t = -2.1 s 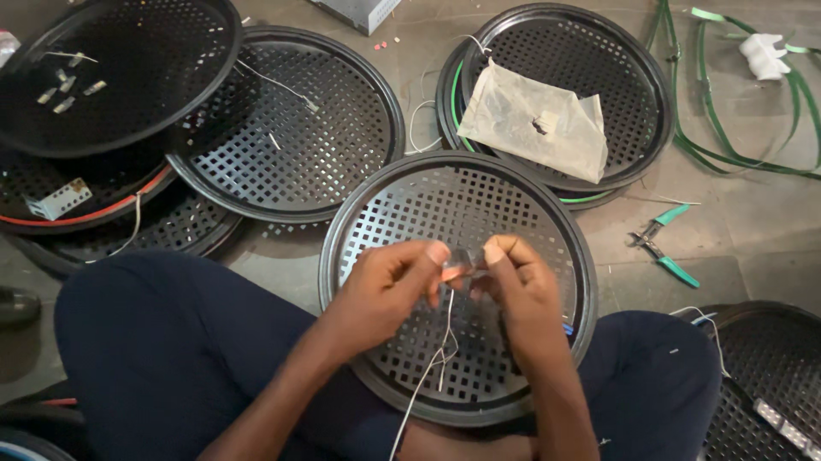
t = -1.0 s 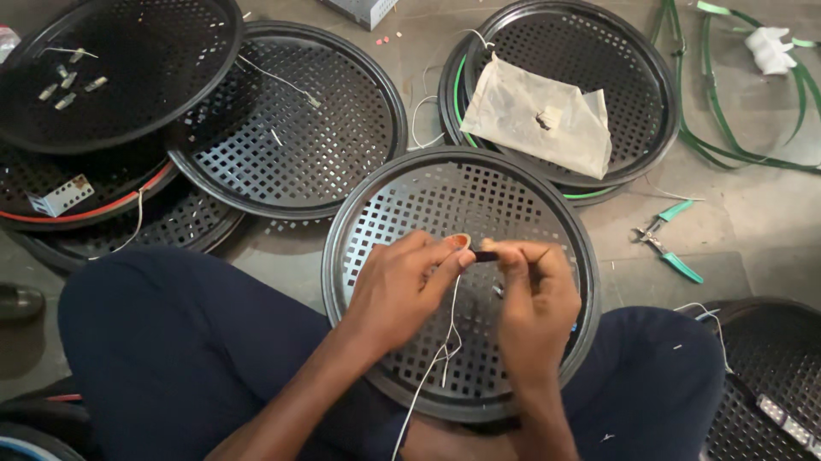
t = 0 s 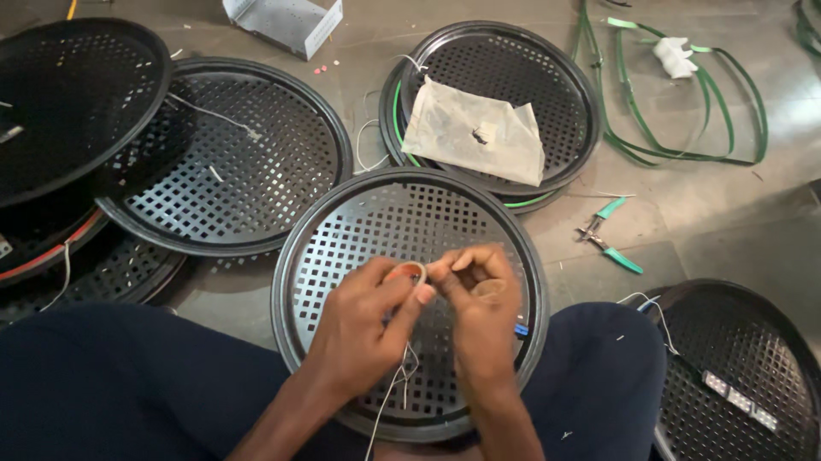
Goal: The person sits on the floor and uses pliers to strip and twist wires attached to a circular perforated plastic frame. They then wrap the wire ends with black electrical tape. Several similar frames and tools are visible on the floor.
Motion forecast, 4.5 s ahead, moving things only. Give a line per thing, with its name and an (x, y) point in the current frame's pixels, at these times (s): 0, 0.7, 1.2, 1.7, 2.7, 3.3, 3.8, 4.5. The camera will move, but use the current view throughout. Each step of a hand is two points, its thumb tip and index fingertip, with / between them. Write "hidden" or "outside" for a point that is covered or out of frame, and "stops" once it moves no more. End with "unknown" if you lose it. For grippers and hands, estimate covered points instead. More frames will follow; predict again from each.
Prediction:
roll of black electrical tape: (408, 278) (359, 328) (579, 249) (638, 294) (746, 377) (682, 375) hidden hidden
round black perforated plastic frame: (410, 303) (410, 303) (420, 299) (409, 295) (415, 383) (437, 404) (421, 386) (421, 386)
white wire: (403, 368) (403, 368) (403, 368) (403, 368) (403, 368) (403, 368) (321, 407) (326, 399)
strip of black tape: (413, 267) (393, 274) (574, 226) hidden hidden hidden (336, 353) (332, 349)
left hand: (423, 296)/(418, 284) (327, 302)/(347, 308) (311, 249)/(278, 235) (291, 265)/(271, 249) (397, 246)/(390, 235) (403, 265)/(396, 237) (298, 406)/(302, 380) (304, 411)/(294, 401)
right hand: (436, 273)/(458, 270) (391, 306)/(409, 261) (553, 237)/(581, 220) (549, 235)/(538, 246) (726, 378)/(749, 377) (709, 353)/(726, 356) (340, 402)/(340, 349) (329, 396)/(343, 345)

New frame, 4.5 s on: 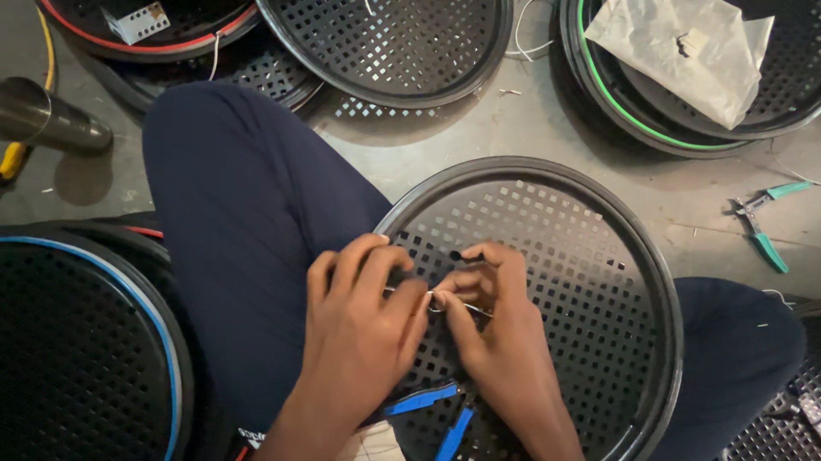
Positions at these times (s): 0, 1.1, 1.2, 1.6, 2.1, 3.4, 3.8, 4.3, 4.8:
strip of black tape: (459, 255) (472, 260) (471, 260) (455, 264) (431, 283) (420, 273) (424, 273) (414, 280) (417, 279)
left hand: (426, 305)/(419, 292) (417, 302)/(416, 285) (416, 303)/(414, 284) (407, 294)/(404, 288) (404, 290)/(402, 285) (399, 297)/(403, 294) (399, 293)/(400, 290) (401, 291)/(399, 285) (398, 297)/(398, 284)
right hand: (444, 299)/(472, 255) (445, 290)/(476, 257) (445, 290)/(475, 257) (439, 292)/(462, 259) (439, 294)/(442, 278) (427, 296)/(426, 250) (433, 300)/(456, 222) (421, 301)/(423, 279) (427, 307)/(427, 287)

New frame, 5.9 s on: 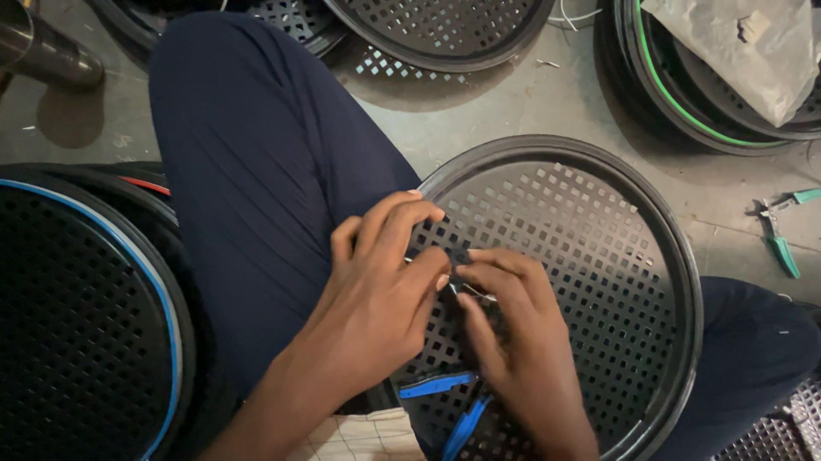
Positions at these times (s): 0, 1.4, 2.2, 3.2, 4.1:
strip of black tape: (458, 265) (461, 275) (474, 279) (474, 285) (474, 291)
left hand: (437, 282)/(440, 274) (447, 295)/(443, 285) (453, 297)/(448, 283) (459, 294)/(449, 287) (458, 293)/(456, 279)
right hand: (466, 305)/(467, 270) (468, 293)/(490, 261) (495, 286)/(502, 270) (478, 304)/(488, 278) (483, 313)/(489, 279)

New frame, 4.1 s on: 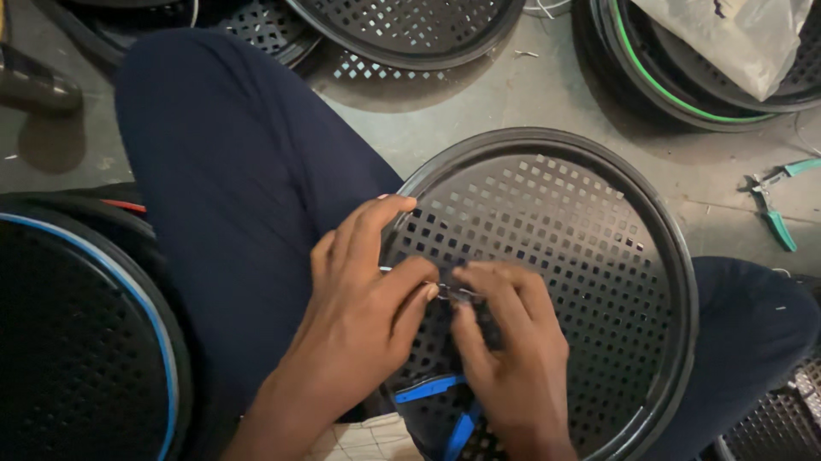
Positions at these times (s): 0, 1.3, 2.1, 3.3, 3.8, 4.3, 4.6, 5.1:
white wire: (443, 289) (453, 296) (456, 302) (462, 301) stops
strip of black tape: (452, 287) hidden hidden (461, 298) (459, 299) (461, 301) (456, 297) (453, 295)
left hand: (433, 291)/(430, 277) (445, 302)/(440, 285) (441, 301)/(439, 289) (447, 300)/(436, 291) (446, 298)/(441, 292) (445, 301)/(442, 293) (445, 301)/(442, 292) (439, 294)/(443, 280)
right hand: (463, 308)/(466, 274) (464, 308)/(465, 286) (462, 316)/(470, 300) (468, 305)/(509, 278) (458, 315)/(463, 297) (454, 312)/(469, 292) (467, 311)/(466, 295) (462, 303)/(463, 294)

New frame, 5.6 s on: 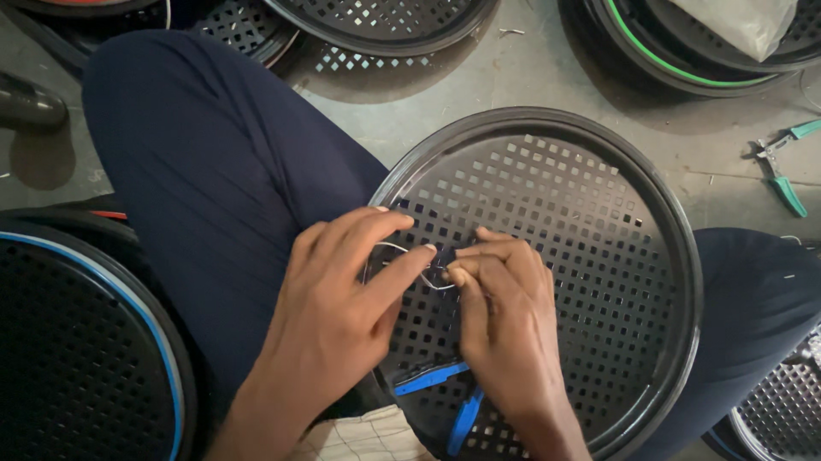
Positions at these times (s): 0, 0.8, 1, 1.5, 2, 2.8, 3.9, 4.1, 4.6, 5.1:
roll of black electrical tape: hidden hidden outside outside (593, 270) (625, 123) (604, 128) (595, 140) (578, 148) (599, 143)
white wire: (435, 282) (481, 270) (497, 265) (547, 265) stops
left hand: (397, 289)/(424, 252) (410, 290)/(434, 269) (415, 282)/(434, 266) (445, 298)/(454, 238) (593, 288)/(617, 222) (621, 107)/(647, 74) (598, 144)/(613, 116) (591, 142)/(597, 119) (579, 140)/(575, 112) (596, 134)/(585, 125)
right hand: (460, 275)/(456, 268) (752, 288)/(737, 286) outside outside (575, 328)/(572, 253) (639, 140)/(598, 106) (593, 169)/(604, 127) (584, 177)/(596, 135) (577, 188)/(586, 142) (592, 182)/(592, 144)

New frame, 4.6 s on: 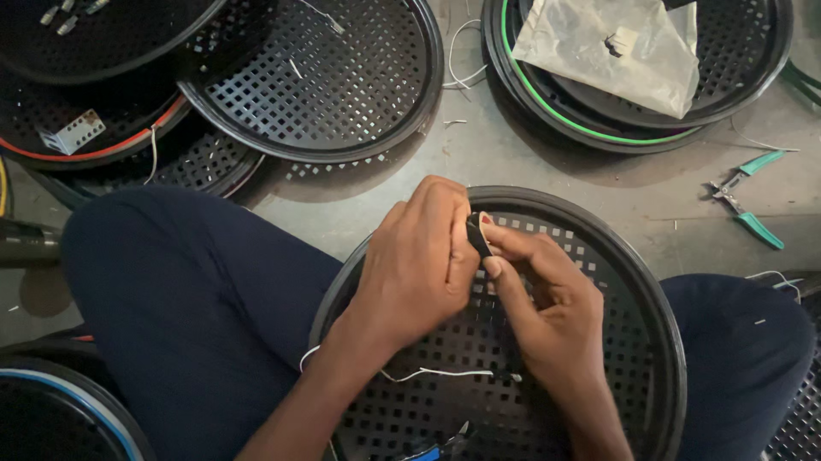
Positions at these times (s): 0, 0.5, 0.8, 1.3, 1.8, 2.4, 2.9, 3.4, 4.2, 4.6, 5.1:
roll of black electrical tape: (478, 236) (492, 231) (491, 240) (506, 236) (513, 263) (498, 240) (499, 240) (499, 235) (541, 282) (537, 376) (493, 312)
strip of black tape: hidden hidden hidden hidden hidden (532, 253) (581, 245) (578, 251) (600, 237) (666, 208) (628, 219)
left hand: (474, 232)/(462, 211) (479, 229)/(470, 222) (466, 213)/(466, 214) (502, 272)/(494, 242) (525, 300)/(515, 264) (505, 271)/(496, 252) (516, 273)/(511, 250) (525, 266)/(517, 244) (570, 335)/(544, 311) (563, 425)/(538, 391) (488, 332)/(498, 357)
right hand: (491, 268)/(489, 226) (501, 261)/(494, 228) (520, 258)/(505, 232) (542, 241)/(529, 208) (559, 235)/(549, 235) (552, 256)/(593, 250) (544, 254)/(605, 232) (544, 253)/(591, 243) (601, 262)/(635, 261) (671, 234)/(692, 226) (634, 228)/(634, 221)

